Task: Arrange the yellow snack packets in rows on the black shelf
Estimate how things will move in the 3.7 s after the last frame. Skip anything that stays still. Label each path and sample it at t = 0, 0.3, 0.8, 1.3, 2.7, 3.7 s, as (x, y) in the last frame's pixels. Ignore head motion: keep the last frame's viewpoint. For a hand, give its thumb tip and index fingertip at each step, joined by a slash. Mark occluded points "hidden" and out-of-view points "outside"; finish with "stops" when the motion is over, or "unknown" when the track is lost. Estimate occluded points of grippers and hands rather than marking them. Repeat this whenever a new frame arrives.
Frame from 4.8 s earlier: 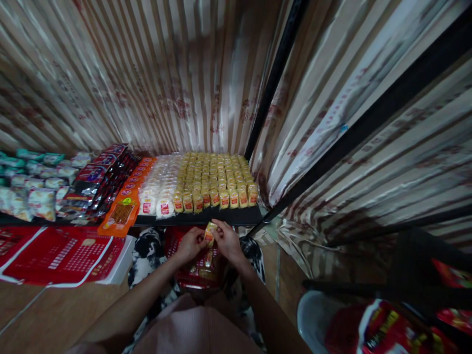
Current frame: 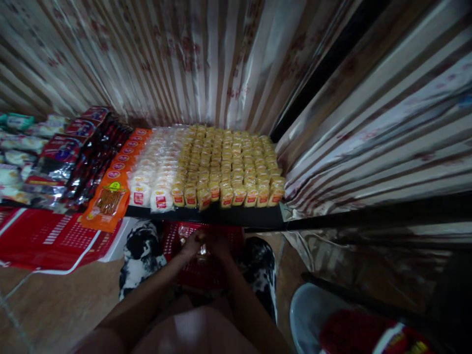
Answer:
yellow snack packet: (202, 237) (206, 239) (211, 226) (217, 207) (216, 200) (216, 198)
right hand: (208, 232)/(209, 229) (209, 242)/(212, 234) (214, 230)/(217, 216) (220, 215)/(222, 206) (219, 210)/(216, 208) (222, 215)/(216, 204)

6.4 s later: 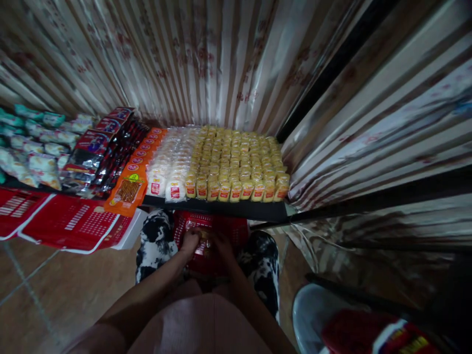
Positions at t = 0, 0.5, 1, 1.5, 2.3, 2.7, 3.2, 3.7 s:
yellow snack packet: (204, 235) (213, 234) (221, 233) (237, 223) (261, 211) (280, 200) (285, 198) (281, 196)
left hand: (200, 235)/(202, 231) (211, 234)/(208, 232) (221, 243)/(216, 236) (231, 235)/(232, 223) (257, 218)/(258, 212) (276, 208)/(274, 206) (284, 206)/(281, 208) (277, 204)/(273, 206)
right hand: (213, 236)/(212, 232) (223, 235)/(220, 245) (226, 237)/(227, 228) (238, 231)/(239, 219) (262, 227)/(272, 213) (270, 223)/(281, 209) (271, 216)/(284, 204) (270, 214)/(282, 201)

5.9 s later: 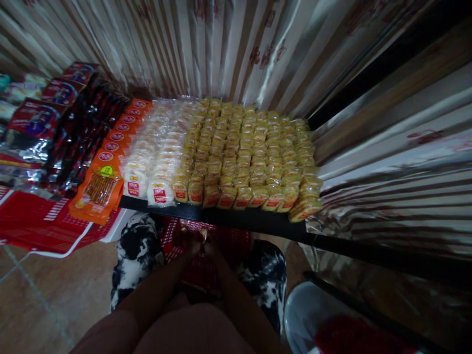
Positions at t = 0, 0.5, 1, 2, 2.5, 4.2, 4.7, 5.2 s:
yellow snack packet: hidden hidden (210, 241) (290, 215) (289, 209) (286, 210) stops

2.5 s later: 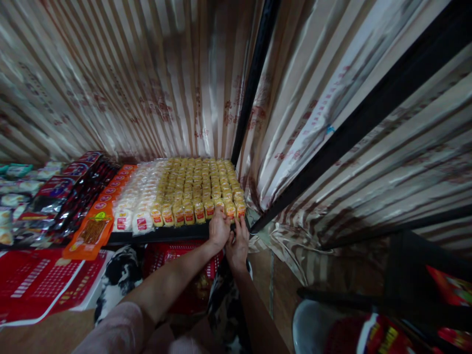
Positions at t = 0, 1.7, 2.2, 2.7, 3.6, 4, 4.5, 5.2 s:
yellow snack packet: hidden hidden hidden (188, 273) (191, 260) (195, 259) (206, 236) (220, 212)

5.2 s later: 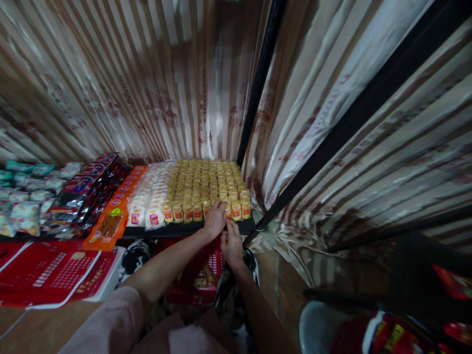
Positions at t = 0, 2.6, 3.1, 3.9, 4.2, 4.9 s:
yellow snack packet: hidden hidden hidden (190, 259) (199, 244) (215, 214)
left hand: (224, 212)/(229, 204) (200, 264)/(200, 265) (196, 262)/(195, 258) (186, 263)/(194, 259) (199, 240)/(199, 232) (211, 220)/(211, 215)

